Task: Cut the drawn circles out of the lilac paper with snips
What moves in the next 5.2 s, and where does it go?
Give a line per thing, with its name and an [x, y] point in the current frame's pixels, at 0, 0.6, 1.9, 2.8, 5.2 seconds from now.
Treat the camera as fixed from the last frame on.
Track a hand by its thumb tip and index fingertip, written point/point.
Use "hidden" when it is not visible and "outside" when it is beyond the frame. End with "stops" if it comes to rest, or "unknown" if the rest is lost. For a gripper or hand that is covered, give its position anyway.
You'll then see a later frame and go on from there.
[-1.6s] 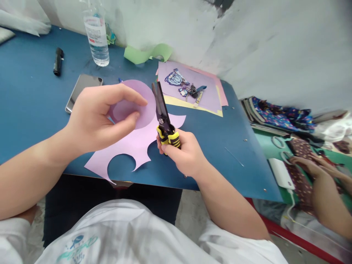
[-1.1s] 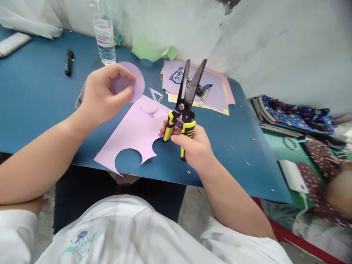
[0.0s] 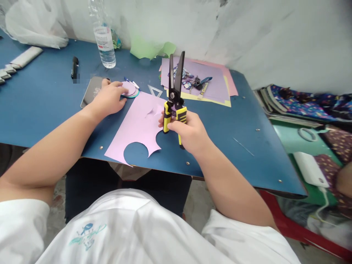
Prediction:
yellow and black snips: [175, 100] [170, 104] [166, 108] [165, 109] hidden
lilac sheet with drawn circles and cutouts: [139, 125] [139, 125] [139, 125] [139, 125] [160, 117]
left hand: [129, 99]/[128, 94] [130, 104]/[127, 98] [128, 95]/[128, 92] [133, 98]/[135, 90] [156, 150]/[159, 140]

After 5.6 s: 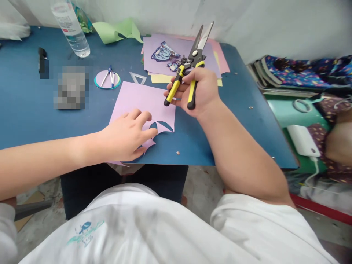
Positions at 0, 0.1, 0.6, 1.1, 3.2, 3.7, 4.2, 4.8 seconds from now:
yellow and black snips: [193, 61] [191, 62] [189, 61] [190, 60] hidden hidden [161, 80] [145, 98]
lilac sheet with drawn circles and cutouts: [141, 109] [141, 110] [131, 106] [133, 100] [126, 70] [119, 78] [96, 45] [86, 27]
left hand: [144, 146]/[153, 135] [146, 146]/[151, 135] [136, 133]/[143, 134] [122, 112]/[125, 116] [126, 85]/[120, 69] [125, 86]/[119, 82] [112, 68]/[98, 54] [97, 69]/[77, 29]

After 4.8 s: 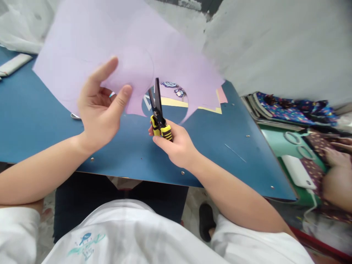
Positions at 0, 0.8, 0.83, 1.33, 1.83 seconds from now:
lilac sheet with drawn circles and cutouts: [124, 60] [126, 79] [125, 78] [122, 73] [130, 78]
left hand: [128, 92]/[116, 61] [144, 113]/[137, 78] [144, 113]/[137, 78] [142, 107]/[129, 70] [146, 112]/[134, 79]

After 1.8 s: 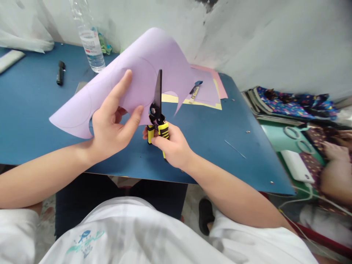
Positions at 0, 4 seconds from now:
yellow and black snips: [157, 116] [164, 113]
right hand: [149, 140]/[148, 135] [155, 137]/[156, 138]

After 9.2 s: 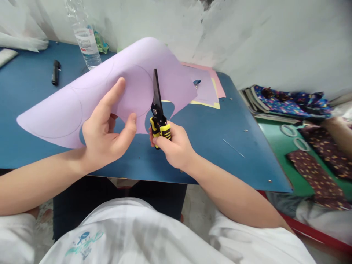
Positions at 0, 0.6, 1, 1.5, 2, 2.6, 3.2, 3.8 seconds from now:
lilac sheet with drawn circles and cutouts: [114, 81] [114, 78] [112, 79] [112, 76] [121, 76] [121, 82] [123, 81] [90, 63]
left hand: [136, 121]/[124, 79] [145, 127]/[116, 83] [137, 126]/[118, 82] [133, 119]/[116, 77] [128, 116]/[116, 77] [133, 124]/[118, 76] [136, 122]/[124, 82] [134, 118]/[120, 76]

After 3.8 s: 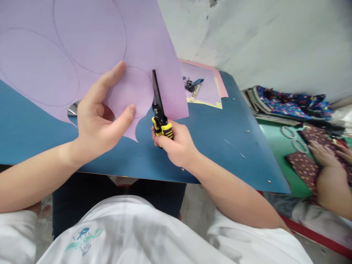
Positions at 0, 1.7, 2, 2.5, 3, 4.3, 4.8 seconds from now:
lilac sheet with drawn circles and cutouts: [93, 55] hidden [98, 54] [99, 54] [108, 50] [131, 82] [131, 81]

